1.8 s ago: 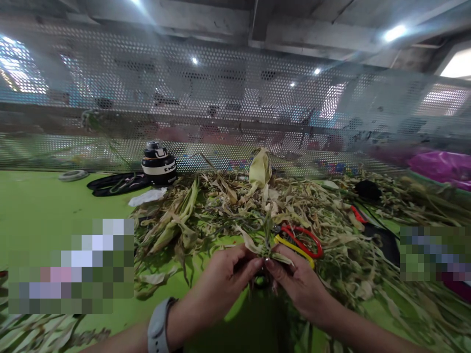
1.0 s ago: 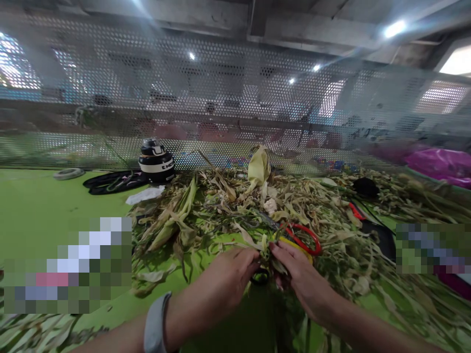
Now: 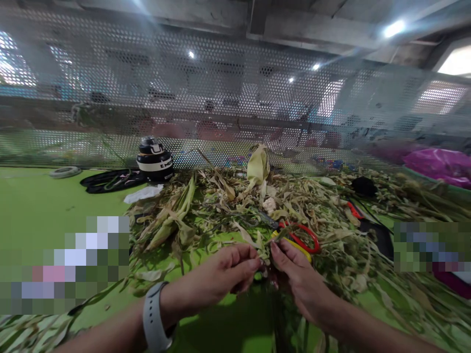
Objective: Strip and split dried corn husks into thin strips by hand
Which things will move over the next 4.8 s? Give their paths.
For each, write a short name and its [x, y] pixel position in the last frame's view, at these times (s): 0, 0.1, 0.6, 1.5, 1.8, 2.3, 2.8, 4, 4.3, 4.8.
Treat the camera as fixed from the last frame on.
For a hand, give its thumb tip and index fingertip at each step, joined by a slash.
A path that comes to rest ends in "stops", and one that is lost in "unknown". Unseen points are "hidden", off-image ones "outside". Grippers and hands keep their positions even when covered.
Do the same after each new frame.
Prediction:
small pale green corn husk piece: [263, 253] [265, 249] [260, 248] [257, 254] [254, 236] [250, 232] [240, 142] [257, 109] [272, 188] [274, 196]
left hand: [264, 261]/[257, 275] [265, 258]/[257, 273] [256, 252]/[250, 264] [260, 262]/[250, 278] [248, 237]/[244, 248] [244, 229]/[240, 236] [251, 177]/[252, 183] [238, 113]/[242, 115] [277, 191]/[275, 196] [277, 225]/[278, 220]
right hand: [269, 246]/[267, 255] [270, 245]/[267, 253] [276, 250]/[280, 256] [261, 264]/[256, 253] [281, 241]/[274, 236] [293, 248]/[295, 253] [291, 213]/[290, 227] [312, 221]/[303, 218] [273, 208]/[263, 202] [266, 222]/[273, 223]

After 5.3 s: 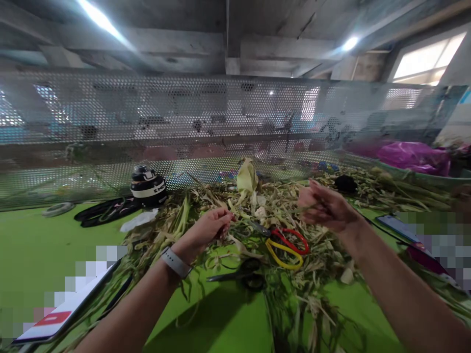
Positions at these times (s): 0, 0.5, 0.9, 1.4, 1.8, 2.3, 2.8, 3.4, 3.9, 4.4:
small pale green corn husk piece: [237, 215] [243, 216] [246, 222] [252, 219] [257, 221] [259, 216] [254, 220] [275, 269] [247, 208] [249, 214]
left hand: [237, 214]/[234, 221] [244, 221]/[241, 229] [246, 220]/[244, 228] [249, 230]/[248, 237] [252, 234]/[251, 245] [252, 228]/[252, 237] [251, 228]/[251, 237] [264, 264]/[263, 281] [246, 213]/[242, 219] [248, 218]/[242, 224]
right hand: [308, 181]/[318, 205] [260, 221]/[269, 218] [247, 240]/[249, 234] [257, 223]/[258, 217] [258, 229]/[264, 233] [260, 222]/[262, 226] [258, 226]/[256, 219] [270, 218]/[276, 220] [281, 217]/[273, 207] [252, 223]/[254, 229]

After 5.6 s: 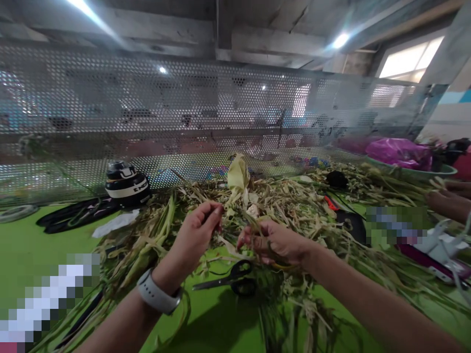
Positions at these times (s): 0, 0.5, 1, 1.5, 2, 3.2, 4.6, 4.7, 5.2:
small pale green corn husk piece: [230, 222] [241, 266] [240, 212] [243, 219] [245, 254] [234, 228] [254, 236] [256, 238] [254, 244]
left hand: [225, 209]/[225, 215] [235, 257]/[234, 268] [234, 216]/[232, 225] [232, 234]/[238, 234] [232, 254]/[240, 264] [236, 220]/[236, 224] [252, 246]/[256, 243] [253, 248]/[257, 245] [257, 253]/[250, 258]
right hand: [243, 236]/[240, 245] [292, 206]/[287, 197] [248, 223]/[245, 229] [246, 227]/[245, 232] [269, 223]/[268, 228] [239, 234]/[249, 238] [259, 220]/[260, 227] [260, 219]/[261, 226] [258, 247]/[254, 246]

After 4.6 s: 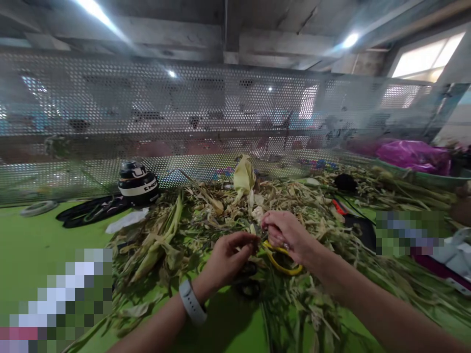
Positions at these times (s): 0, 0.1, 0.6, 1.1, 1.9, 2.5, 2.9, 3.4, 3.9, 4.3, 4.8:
small pale green corn husk piece: [259, 237] [262, 239] [259, 246] [256, 267] [255, 264] [258, 269] [257, 266] [252, 266] [253, 266] [252, 265] [252, 270]
left hand: [257, 248]/[261, 244] [258, 249]/[262, 246] [262, 254]/[255, 259] [259, 281]/[260, 288] [255, 270]/[253, 286] [259, 275]/[257, 291] [260, 270]/[254, 285] [256, 268]/[254, 281] [250, 275]/[253, 274] [251, 275]/[251, 275] [252, 276]/[252, 280]
right hand: [264, 222]/[265, 228] [266, 221]/[267, 228] [263, 249]/[259, 247] [255, 256]/[253, 263] [258, 259]/[269, 262] [242, 255]/[252, 260] [264, 260]/[262, 260] [259, 279]/[260, 278] [264, 274]/[261, 274] [260, 272]/[258, 276] [264, 282]/[261, 287]

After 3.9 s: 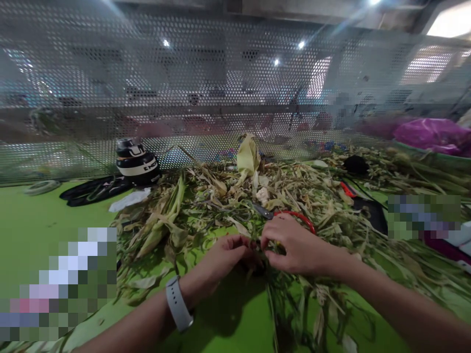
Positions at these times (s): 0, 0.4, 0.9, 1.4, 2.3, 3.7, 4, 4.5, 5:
small pale green corn husk piece: [258, 246] [257, 245] [257, 249] [254, 250] [255, 246] [258, 240] [259, 248] [259, 256] [264, 258]
left hand: [255, 255]/[258, 253] [257, 254]/[257, 254] [257, 255]/[257, 259] [256, 257]/[255, 252] [247, 255]/[257, 254] [250, 238]/[244, 244] [253, 240]/[247, 247] [260, 249]/[249, 256] [262, 252]/[257, 263]
right hand: [270, 254]/[267, 253] [265, 251]/[263, 255] [269, 261]/[266, 265] [259, 266]/[260, 251] [264, 252]/[255, 248] [272, 229]/[274, 227] [274, 235]/[275, 234] [265, 257]/[266, 252] [259, 238]/[260, 238]

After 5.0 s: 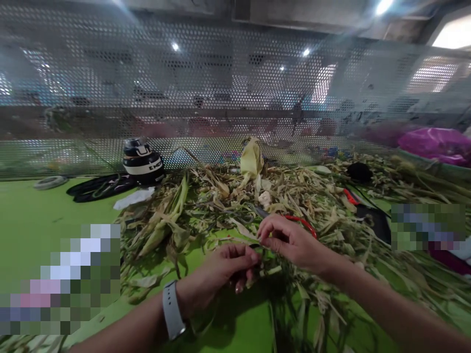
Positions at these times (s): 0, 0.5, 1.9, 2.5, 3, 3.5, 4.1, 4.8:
small pale green corn husk piece: [265, 262] [261, 256] [258, 265] [262, 266] [259, 261] [251, 246] [250, 239] [265, 252]
left hand: [264, 256]/[258, 266] [255, 258]/[256, 250] [259, 255]/[253, 270] [264, 259]/[257, 263] [259, 258]/[258, 264] [243, 242]/[245, 245] [234, 235]/[233, 239] [262, 269]/[263, 274]
right hand: [260, 241]/[262, 242] [258, 241]/[263, 244] [253, 244]/[255, 249] [251, 244]/[253, 246] [253, 244]/[250, 247] [259, 237]/[262, 247] [265, 228]/[276, 237] [266, 220]/[270, 231]

